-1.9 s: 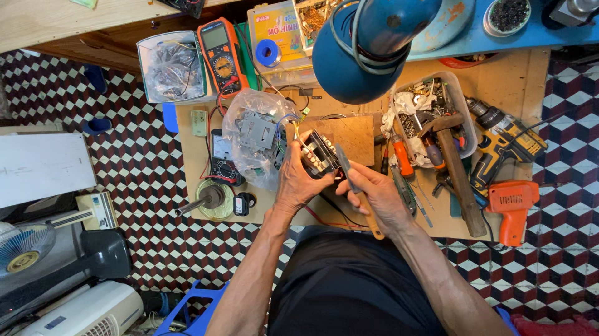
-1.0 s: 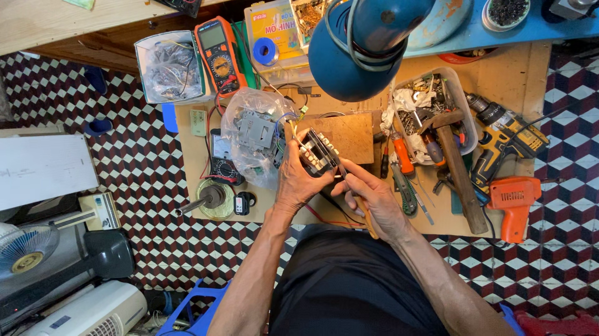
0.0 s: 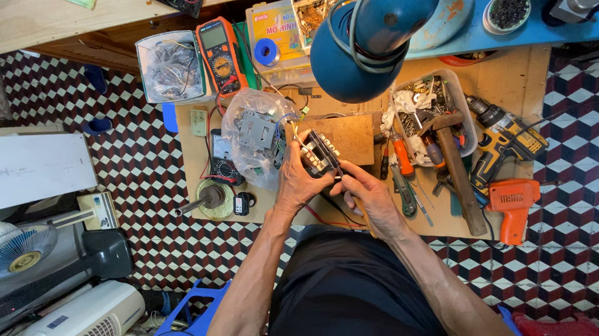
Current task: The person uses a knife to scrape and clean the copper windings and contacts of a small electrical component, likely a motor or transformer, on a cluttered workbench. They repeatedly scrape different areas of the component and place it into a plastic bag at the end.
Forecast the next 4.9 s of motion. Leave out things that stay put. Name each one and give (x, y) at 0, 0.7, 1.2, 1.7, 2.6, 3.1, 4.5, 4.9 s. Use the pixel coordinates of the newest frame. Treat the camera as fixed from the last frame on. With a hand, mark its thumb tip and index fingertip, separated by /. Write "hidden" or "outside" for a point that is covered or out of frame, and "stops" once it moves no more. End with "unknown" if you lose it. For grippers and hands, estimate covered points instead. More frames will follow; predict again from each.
knife with wooden handle: (357, 197) (351, 186) (354, 189) (358, 196) (356, 193) (354, 189) (353, 173) (357, 164)
right hand: (347, 179)/(337, 163) (344, 170)/(335, 166) (350, 169)/(344, 158) (352, 175)/(339, 161) (350, 177)/(339, 161) (347, 177)/(340, 162) (343, 167)/(347, 163) (344, 156)/(349, 155)

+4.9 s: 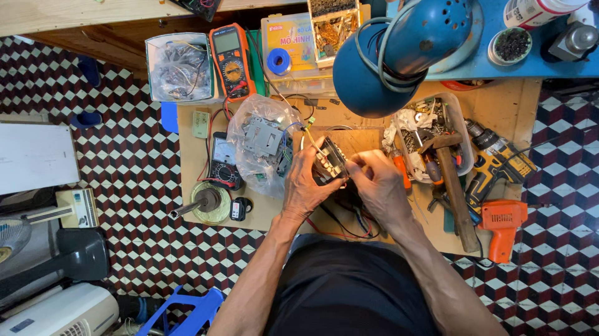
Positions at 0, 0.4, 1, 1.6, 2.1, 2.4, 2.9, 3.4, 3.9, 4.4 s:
knife with wooden handle: (363, 175) (349, 156) (380, 144) (357, 144) (361, 141) (369, 153) (366, 161) (375, 154) (414, 157) (399, 194)
E-shaped metal plate: hidden hidden hidden hidden hidden hidden hidden hidden (313, 169) (285, 177)
E-shaped metal plate: hidden hidden hidden hidden hidden hidden hidden (355, 157) (379, 154) (359, 191)
left hand: (343, 179)/(320, 138) (344, 181)/(321, 138) (344, 179)/(323, 141) (341, 181)/(324, 140) (342, 185)/(330, 140) (345, 180)/(332, 136) (344, 179)/(333, 137) (338, 183)/(324, 142) (312, 175)/(288, 156) (278, 186)/(281, 186)
right hand: (351, 165)/(356, 165) (338, 156)/(346, 156) (366, 146)/(368, 142) (347, 150)/(350, 151) (350, 146)/(350, 156) (354, 162)/(358, 163) (353, 172)/(361, 167) (359, 159)/(360, 164) (393, 165)/(396, 171) (373, 204)/(378, 188)

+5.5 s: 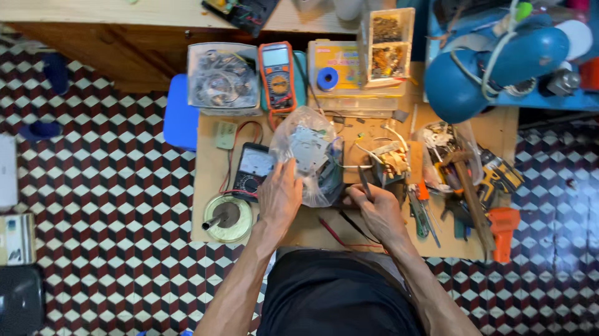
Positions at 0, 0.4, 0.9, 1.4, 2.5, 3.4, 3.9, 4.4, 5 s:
small transformer with wire leads: (389, 161) (387, 158) (385, 159) (403, 156) (390, 160) (404, 155) (396, 159) stops
knife with wooden handle: (368, 191) (439, 157) (419, 154) (446, 165) hidden (420, 175) (427, 179) (420, 175) (422, 165)
E-shaped metal plate: hidden hidden (405, 157) (425, 164) (350, 194) hidden hidden hidden hidden
left hand: (299, 180)/(292, 160) (378, 182)/(364, 145) (391, 180)/(374, 145) (382, 173)/(371, 163) (336, 180)/(334, 179) (403, 170)/(390, 138) (393, 176)/(384, 140) (391, 177)/(379, 144) (394, 179)/(384, 138)
right hand: (355, 187)/(350, 191) (428, 160)/(422, 167) (401, 160)/(405, 162) (432, 162)/(423, 164) (359, 195)/(355, 201) (411, 165)/(413, 165) (408, 167)/(401, 169) (411, 168)/(405, 168) (404, 166)/(397, 169)

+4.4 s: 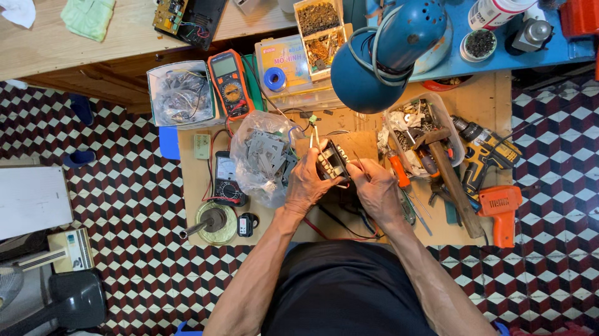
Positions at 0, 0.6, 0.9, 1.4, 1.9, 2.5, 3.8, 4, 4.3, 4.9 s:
knife with wooden handle: (365, 174) (369, 162) (369, 162) (363, 157) (365, 157) (368, 158) (357, 155) (359, 151) (373, 161) (403, 181)
right hand: (352, 167)/(350, 167) (348, 166)/(345, 169) (349, 166)/(345, 169) (343, 158)/(343, 159) (357, 170)/(360, 172) (373, 158)/(375, 161) (341, 151)/(346, 154) (345, 150)/(348, 155) (351, 147)/(350, 143) (357, 156)/(369, 167)

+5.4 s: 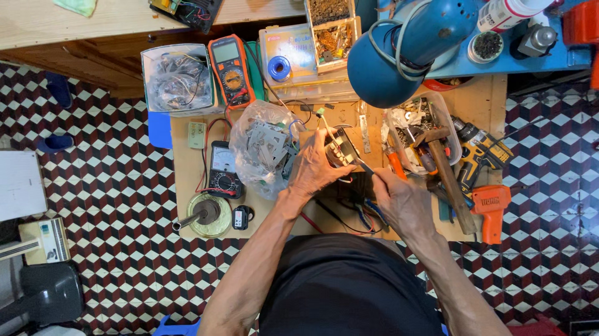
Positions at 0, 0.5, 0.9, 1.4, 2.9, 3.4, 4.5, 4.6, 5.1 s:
knife with wooden handle: (378, 179) hidden hidden hidden (358, 165) hidden hidden (362, 153) (415, 146)
right hand: (379, 178)/(378, 174) (362, 158)/(369, 164) (363, 157)/(372, 168) (359, 157)/(364, 163) (358, 155)/(363, 154) (358, 149)/(355, 145) (361, 152)/(365, 154) (361, 150)/(356, 147) (374, 159)/(371, 151)

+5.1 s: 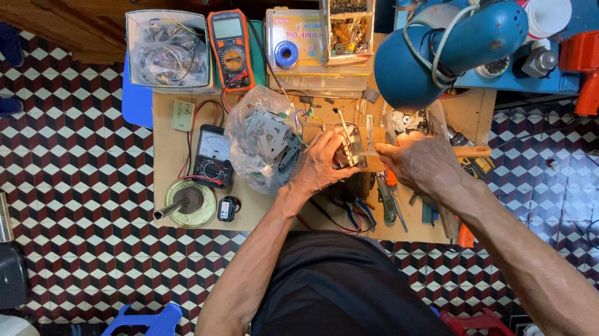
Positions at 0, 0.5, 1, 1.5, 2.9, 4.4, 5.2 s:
knife with wooden handle: (426, 152) (429, 136) (373, 177) (368, 182) (377, 160) (386, 156) (388, 150)
E-shaped metal plate: hidden hidden hidden hidden hidden (332, 161) (268, 137)
left hand: (356, 170)/(347, 137) (355, 171)/(348, 131) (358, 168)/(346, 129) (357, 165)/(344, 127) (355, 170)/(341, 132) (327, 156)/(325, 161) (252, 139)/(244, 133)
right hand: (385, 162)/(380, 152) (387, 150)/(380, 148) (372, 181)/(370, 163) (369, 184)/(365, 174) (368, 157)/(371, 162) (369, 155)/(368, 152) (369, 155)/(370, 152)

